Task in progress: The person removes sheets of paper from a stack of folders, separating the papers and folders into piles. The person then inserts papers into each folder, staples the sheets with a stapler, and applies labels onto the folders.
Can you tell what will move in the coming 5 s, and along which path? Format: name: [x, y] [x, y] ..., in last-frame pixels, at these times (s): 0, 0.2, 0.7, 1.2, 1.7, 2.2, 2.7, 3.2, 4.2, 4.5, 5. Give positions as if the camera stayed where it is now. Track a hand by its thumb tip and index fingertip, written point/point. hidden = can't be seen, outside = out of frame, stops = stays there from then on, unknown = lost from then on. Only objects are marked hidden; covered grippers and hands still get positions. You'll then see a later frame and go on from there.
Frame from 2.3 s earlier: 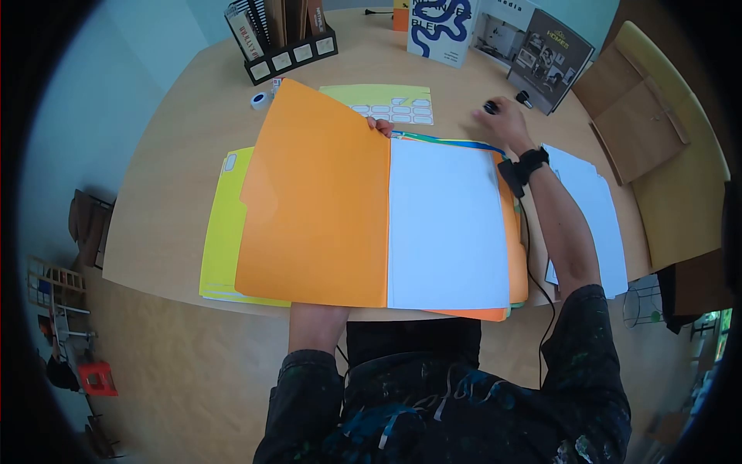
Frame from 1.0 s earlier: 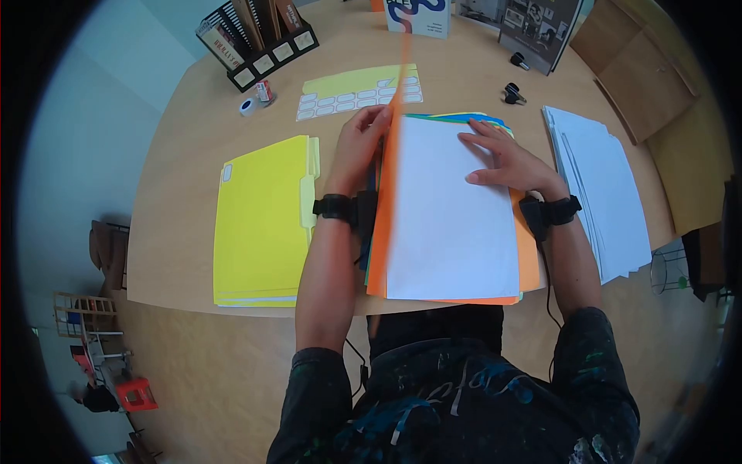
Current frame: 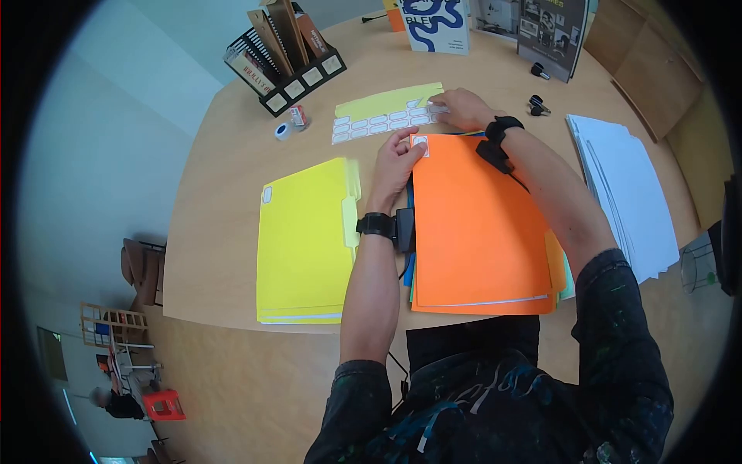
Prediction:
orange file folder: [482, 218] [481, 217] [486, 211] [491, 198] [366, 137] [303, 225] [307, 240] [280, 232] stops
orange file folder: [482, 309] [482, 309] [482, 309] [482, 309] [482, 309] [482, 309] [482, 309] [482, 309] [503, 211] [507, 209] [450, 217]
left hand: [424, 144]/[418, 129] [423, 143]/[417, 130] [431, 144]/[429, 132] [414, 131]/[408, 122] [219, 124]/[242, 102] [231, 213]/[240, 209] [256, 192]/[252, 192] [445, 148]/[415, 145] [420, 133]/[417, 129] [425, 135]/[425, 130] [377, 125]/[398, 126]
right hand: [441, 115]/[433, 103] [430, 124]/[428, 109] [478, 110]/[483, 102] [516, 127]/[513, 123] [521, 123]/[514, 127] [516, 129]/[512, 129] [514, 130]/[511, 130] [513, 132]/[510, 133] [523, 132]/[518, 116] [520, 139]/[516, 119] [521, 132]/[521, 119]

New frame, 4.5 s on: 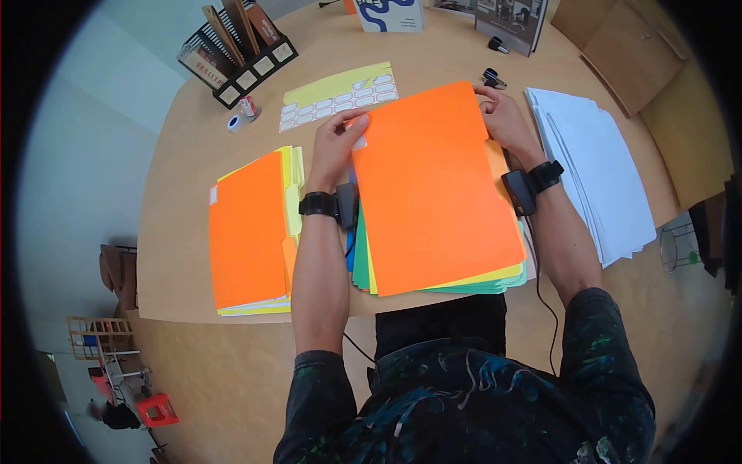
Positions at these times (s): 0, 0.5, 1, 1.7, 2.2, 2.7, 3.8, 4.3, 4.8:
orange file folder: [438, 189] [370, 202] hidden hidden hidden hidden hidden [340, 209] [350, 211]
small black stapler: [493, 79] [493, 79] [493, 79] [493, 79] [493, 79] [493, 79] [493, 79] [490, 73] [365, 105]
white paper sheets: hidden hidden [600, 174] [600, 166] [575, 143] [411, 172] [428, 204] stops
left hand: [363, 116]/[366, 111] [313, 110]/[335, 109] unknown
right hand: [469, 114]/[466, 94] [469, 106]/[471, 93] [560, 113]/[568, 116] [549, 99]/[555, 100] [559, 74]/[563, 71] [455, 215]/[453, 210] [440, 190]/[430, 138] [481, 86]/[492, 73] [365, 122]/[374, 103]

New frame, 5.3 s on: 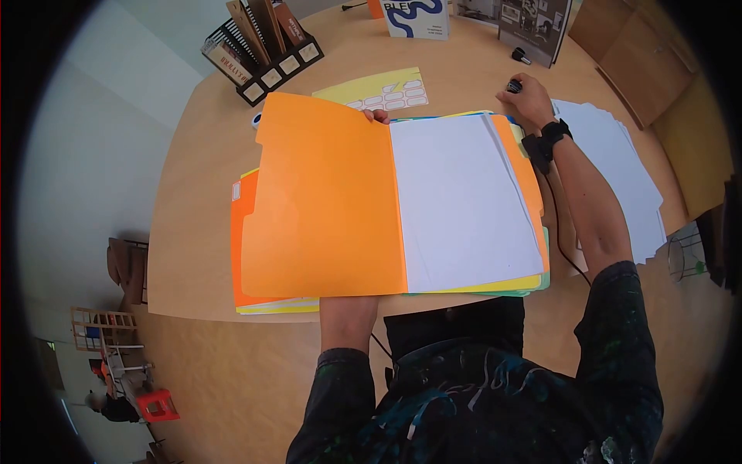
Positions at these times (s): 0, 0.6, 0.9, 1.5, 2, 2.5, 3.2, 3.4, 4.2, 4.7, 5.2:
orange file folder: [391, 206] [392, 207] [397, 203] [471, 201] [465, 198] [464, 199] [465, 204] [465, 205] [457, 212] [459, 207] [467, 193]
left hand: [362, 118]/[366, 123] [365, 117]/[369, 120] [376, 109]/[385, 118] [409, 126]/[402, 123] [403, 120]/[398, 116] [407, 130]/[399, 115] [409, 136]/[402, 117] [408, 136]/[403, 117] [396, 121]/[398, 115] [407, 130]/[407, 125] [393, 114]/[393, 102]
right hand: [501, 94]/[512, 82] [480, 124]/[499, 89] [482, 142]/[497, 107] [490, 143]/[490, 114] [498, 130]/[500, 106] [497, 129]/[496, 106] [465, 105]/[468, 102] [450, 100]/[452, 95] [398, 125]/[405, 113] [490, 109]/[491, 109] [507, 101]/[497, 118]

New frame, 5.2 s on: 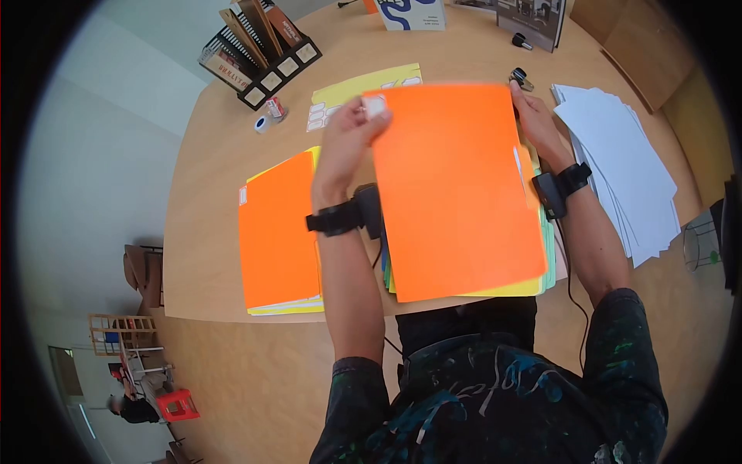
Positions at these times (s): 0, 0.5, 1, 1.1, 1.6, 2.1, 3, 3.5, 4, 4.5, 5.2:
orange file folder: [458, 191] [276, 207] [243, 252] stops
yellow file folder: [504, 290] [504, 290] [504, 290] [459, 204] [466, 189] [472, 218] [399, 212] stops
white paper sheets: hidden hidden hidden hidden hidden hidden [623, 167] [453, 160] [458, 192] [461, 196] [467, 202]
left hand: [384, 112]/[385, 99] [203, 169]/[209, 163] [314, 134]/[309, 137] [392, 134]/[375, 138] [388, 126]/[374, 110] [414, 137]/[414, 131] [361, 202]/[370, 198] [361, 283]/[352, 273] stops
right hand: [506, 90]/[497, 107] [489, 131]/[493, 115] [487, 130]/[500, 117] [487, 127]/[500, 117] [503, 97]/[501, 89] [493, 114]/[492, 95] [570, 112]/[577, 108] [494, 204]/[474, 204] [478, 222]/[460, 151] unknown

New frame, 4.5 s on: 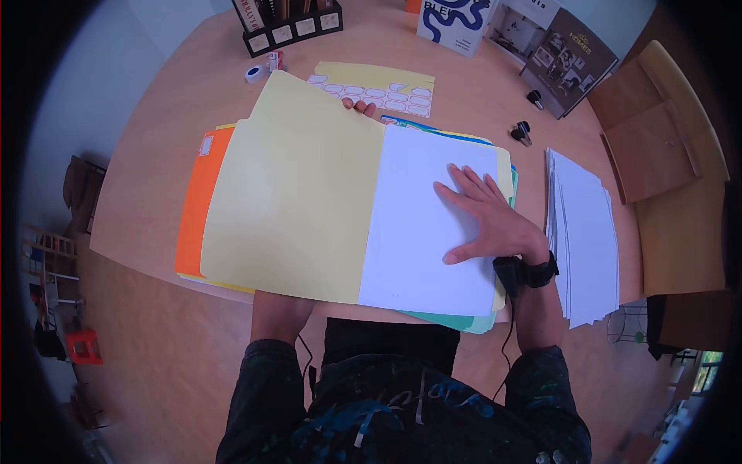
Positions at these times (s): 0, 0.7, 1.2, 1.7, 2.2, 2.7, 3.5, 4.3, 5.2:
yellow file folder: [366, 206] [366, 209] [364, 206] [365, 207] [366, 207] [367, 208] [452, 227] [441, 233] [435, 189]
small black stapler: [522, 133] [521, 130] [422, 111] [504, 121] [507, 127] stops
left hand: [314, 273]/[306, 259] [313, 271]/[305, 256] [316, 270]/[310, 254] [316, 270]/[309, 254] [321, 261]/[316, 245] [379, 174]/[373, 157] [408, 143]/[403, 125] [398, 125]/[402, 133] [357, 89]/[347, 72]

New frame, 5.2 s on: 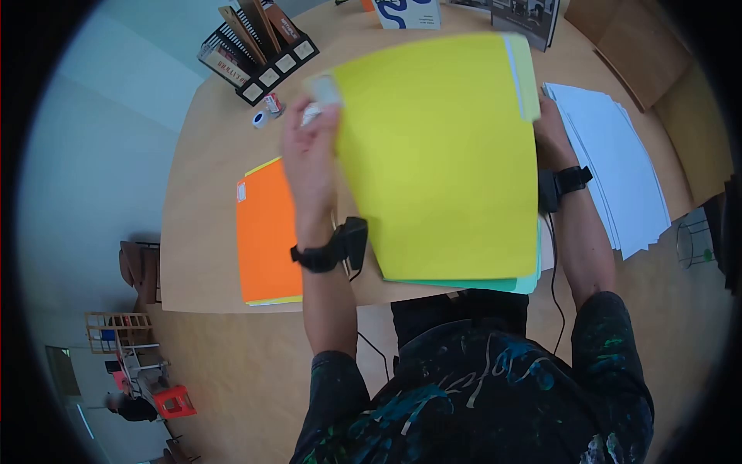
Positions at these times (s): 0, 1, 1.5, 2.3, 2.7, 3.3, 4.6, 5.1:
yellow file folder: [435, 162] [281, 227] stops
green file folder: [470, 284] [470, 284] [456, 187] [463, 187] [461, 197] [410, 201] [395, 204] [395, 206]
white paper sheets: hidden hidden hidden hidden [614, 162] [612, 154] [440, 185] [445, 193]
left hand: [326, 109]/[316, 99] [356, 113]/[345, 109] [398, 112]/[396, 109] [409, 115]/[409, 110] [369, 108]/[383, 110] [350, 133]/[361, 130] [369, 182]/[376, 180] [377, 208]/[381, 206]
right hand: [513, 96]/[508, 98] [492, 118]/[504, 110] [502, 95]/[493, 99] [500, 103]/[499, 95] [544, 89]/[554, 83] [577, 113]/[585, 118] [473, 156]/[462, 143] [465, 208]/[444, 159]

